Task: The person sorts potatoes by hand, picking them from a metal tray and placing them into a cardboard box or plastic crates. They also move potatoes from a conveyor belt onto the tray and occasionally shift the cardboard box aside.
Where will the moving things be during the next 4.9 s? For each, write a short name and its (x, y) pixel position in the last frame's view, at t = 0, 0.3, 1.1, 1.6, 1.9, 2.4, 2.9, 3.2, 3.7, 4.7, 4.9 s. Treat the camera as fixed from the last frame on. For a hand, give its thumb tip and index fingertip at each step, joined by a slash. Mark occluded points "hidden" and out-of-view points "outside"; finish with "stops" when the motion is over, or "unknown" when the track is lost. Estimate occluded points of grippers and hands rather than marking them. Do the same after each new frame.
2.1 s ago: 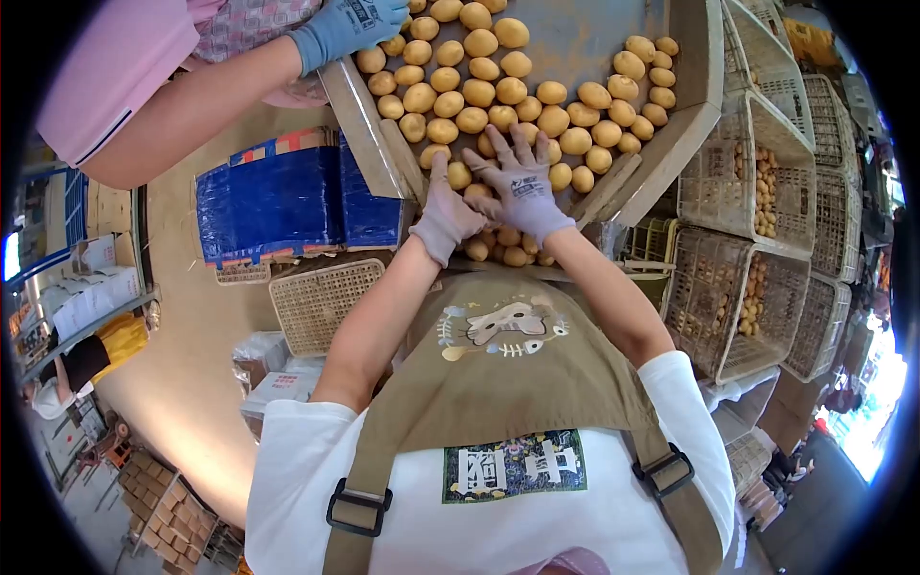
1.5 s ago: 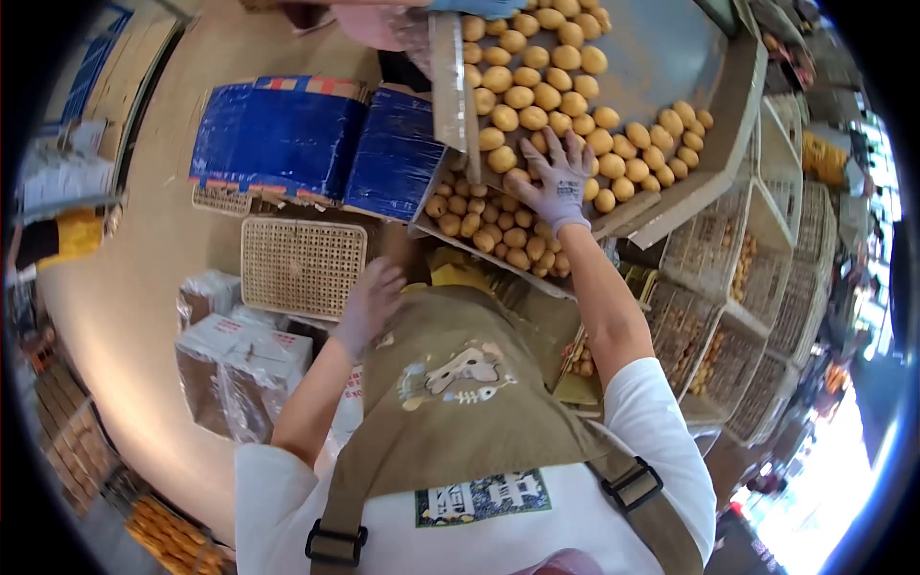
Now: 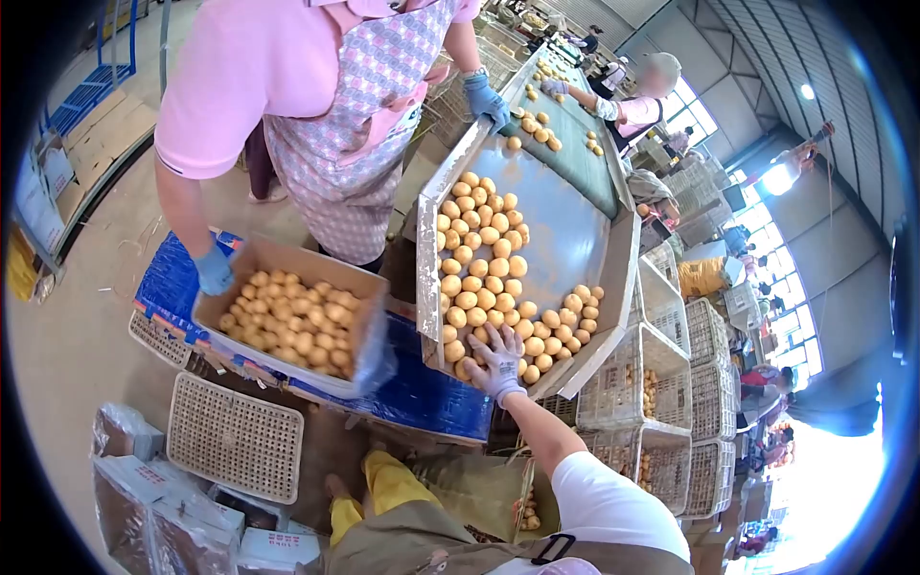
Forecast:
plastic-lined cardboard box: (279, 552) (279, 552) (342, 424) (382, 438) (395, 444) (448, 431) (425, 423) (448, 416) (462, 418) (504, 394) (474, 418)
left hand: (238, 539)/(240, 542) (246, 546)/(251, 551) (402, 436)/(397, 445) (470, 430)/(459, 435) (489, 487)/(473, 486) (412, 441)/(400, 408) (371, 453)/(351, 434) (381, 420)/(368, 407) (403, 384)/(394, 376) (447, 345)/(474, 367) (451, 344)/(470, 364)
right hand: (465, 363)/(471, 341) (466, 363)/(472, 340) (470, 362)/(477, 338) (472, 362)/(478, 338) (473, 361)/(479, 337) (474, 362)/(479, 339) (472, 364)/(479, 340) (472, 364)/(479, 340) (472, 362)/(479, 340) (493, 419)/(493, 401) (486, 450)/(481, 438)

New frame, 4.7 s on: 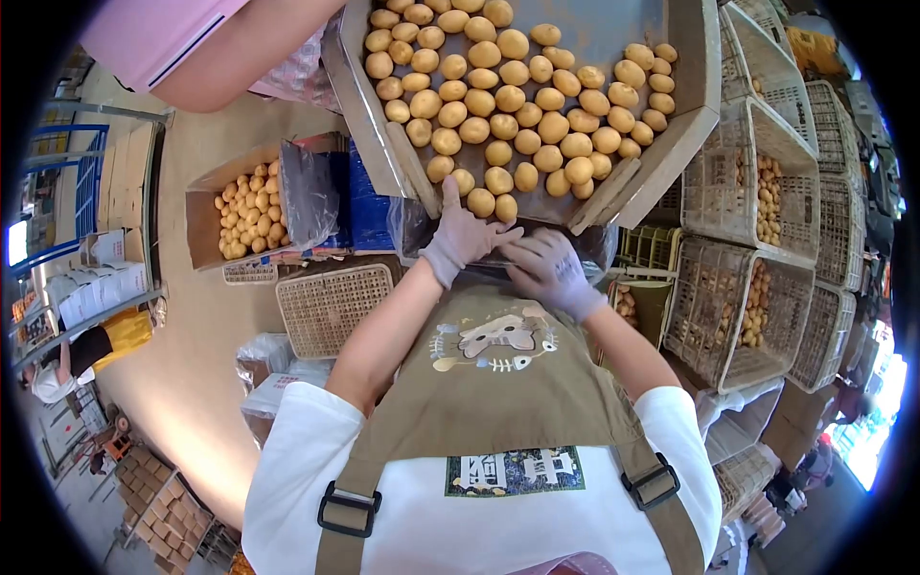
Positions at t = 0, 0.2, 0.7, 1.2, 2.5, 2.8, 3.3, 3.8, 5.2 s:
plastic-lined cardboard box: (500, 252) (511, 257) (521, 257) stops
large yellow potato: hidden hidden hidden hidden hidden hidden (555, 122) (555, 122) (639, 88)
right hand: (514, 272)/(508, 249) (542, 288)/(537, 271) (534, 232)/(527, 206) (536, 202)/(536, 158) (531, 207)/(534, 166) (531, 208)/(534, 167) (532, 209)/(535, 168) (531, 208)/(535, 169) (635, 97)/(643, 69)

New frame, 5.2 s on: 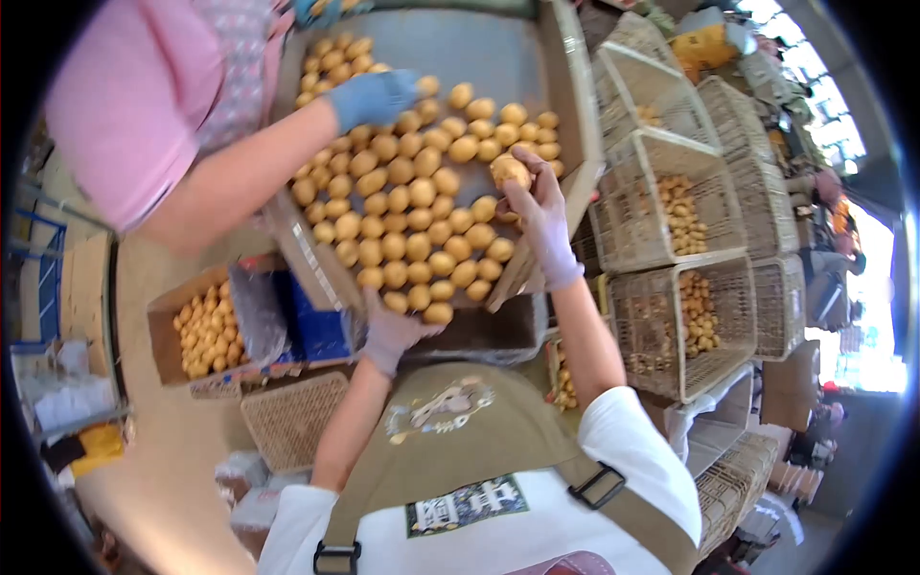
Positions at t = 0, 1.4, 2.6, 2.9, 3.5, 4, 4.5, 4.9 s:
left hand: (364, 279)/(412, 263) (390, 284)/(410, 290) (365, 284)/(415, 273) unknown
right hand: (506, 182)/(513, 153) (462, 282)/(459, 265) (447, 292)/(444, 276) (424, 291)/(418, 267) (557, 355)/(560, 330) (444, 307)/(441, 281) (451, 317)/(435, 275) (449, 308)/(433, 276)

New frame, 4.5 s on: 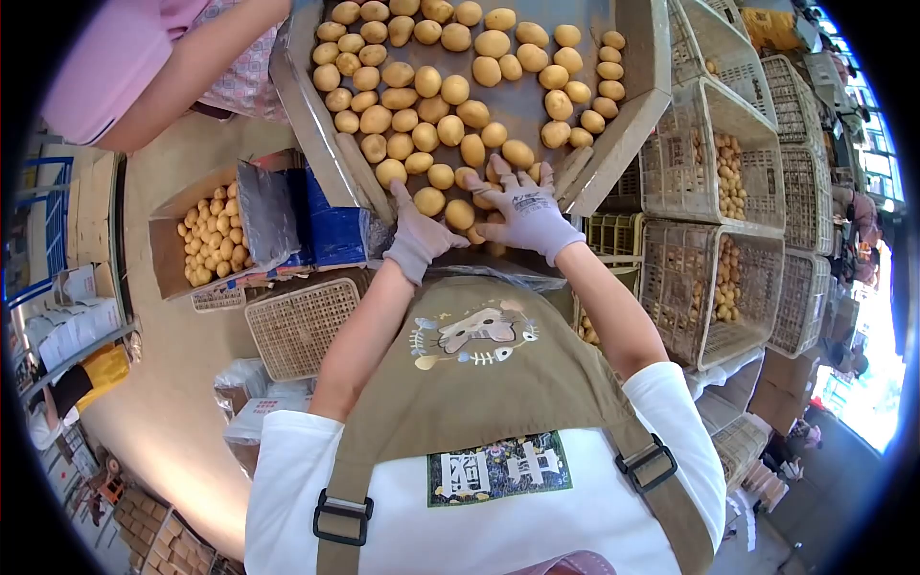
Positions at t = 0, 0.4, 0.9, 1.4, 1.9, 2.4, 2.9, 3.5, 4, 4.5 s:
left hand: (390, 177)/(448, 180) (389, 176)/(453, 175) (443, 199)/(462, 190) (391, 189)/(436, 186) (389, 181)/(435, 177) (392, 180)/(438, 173) (397, 188)/(451, 181) (406, 189)/(441, 186) stops
right hand: (484, 229)/(471, 179) (484, 219)/(469, 180) (408, 200)/(386, 188) (483, 225)/(474, 187) (474, 228)/(460, 180) (468, 151)/(463, 119) (478, 157)/(470, 133) (527, 183)/(529, 150) (515, 160)/(512, 141) (491, 178)/(498, 143)

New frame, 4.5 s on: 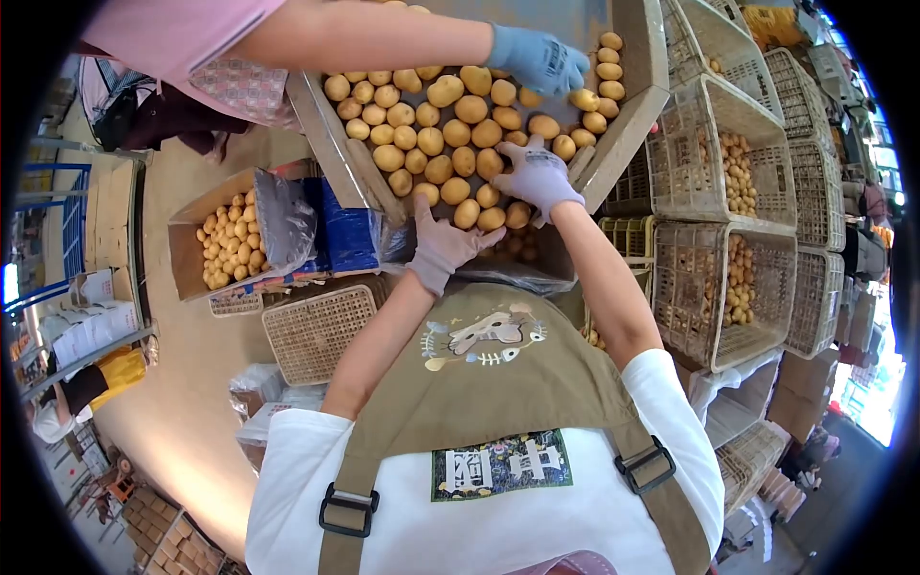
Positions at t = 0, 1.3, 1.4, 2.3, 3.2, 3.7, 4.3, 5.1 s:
left hand: (418, 188)/(473, 187) (400, 191)/(460, 203) (400, 191)/(460, 211) (401, 195)/(460, 208) (403, 193)/(462, 191) (403, 198)/(464, 196) (404, 195)/(469, 196) (405, 196)/(471, 198)
right hand: (495, 178)/(501, 145) (459, 211)/(466, 154) stops

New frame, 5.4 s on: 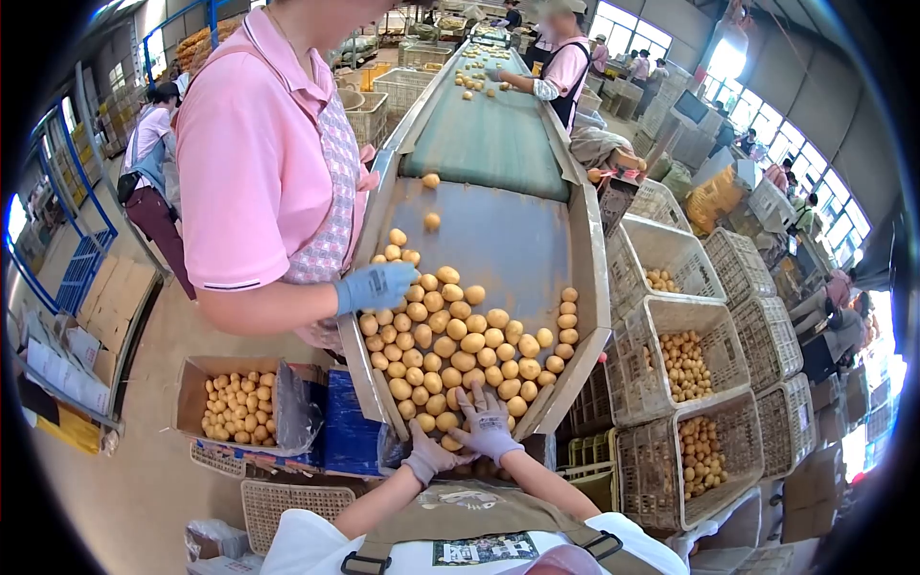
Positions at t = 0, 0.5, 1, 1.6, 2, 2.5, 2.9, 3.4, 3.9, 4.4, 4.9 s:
yellow potato: hidden hidden hidden hidden hidden hidden hidden hidden hidden (389, 345) (524, 382)
left hand: (408, 416)/(460, 422) (410, 417)/(460, 426) (410, 420)/(458, 428) (411, 419)/(458, 428) (413, 417)/(459, 421) (412, 411)/(452, 409) (414, 416)/(451, 415) (413, 406)/(449, 404) (419, 410)/(452, 412) (414, 411)/(443, 417) (424, 406)/(462, 410)
right hand: (451, 432)/(459, 391) (452, 431)/(461, 390) (452, 432)/(460, 389) (452, 431)/(460, 390) (453, 431)/(459, 389) (465, 441)/(465, 408) (477, 449)/(475, 428) (474, 409)/(476, 396) (395, 361)/(387, 350) (390, 349)/(382, 335) (541, 376)/(509, 378)

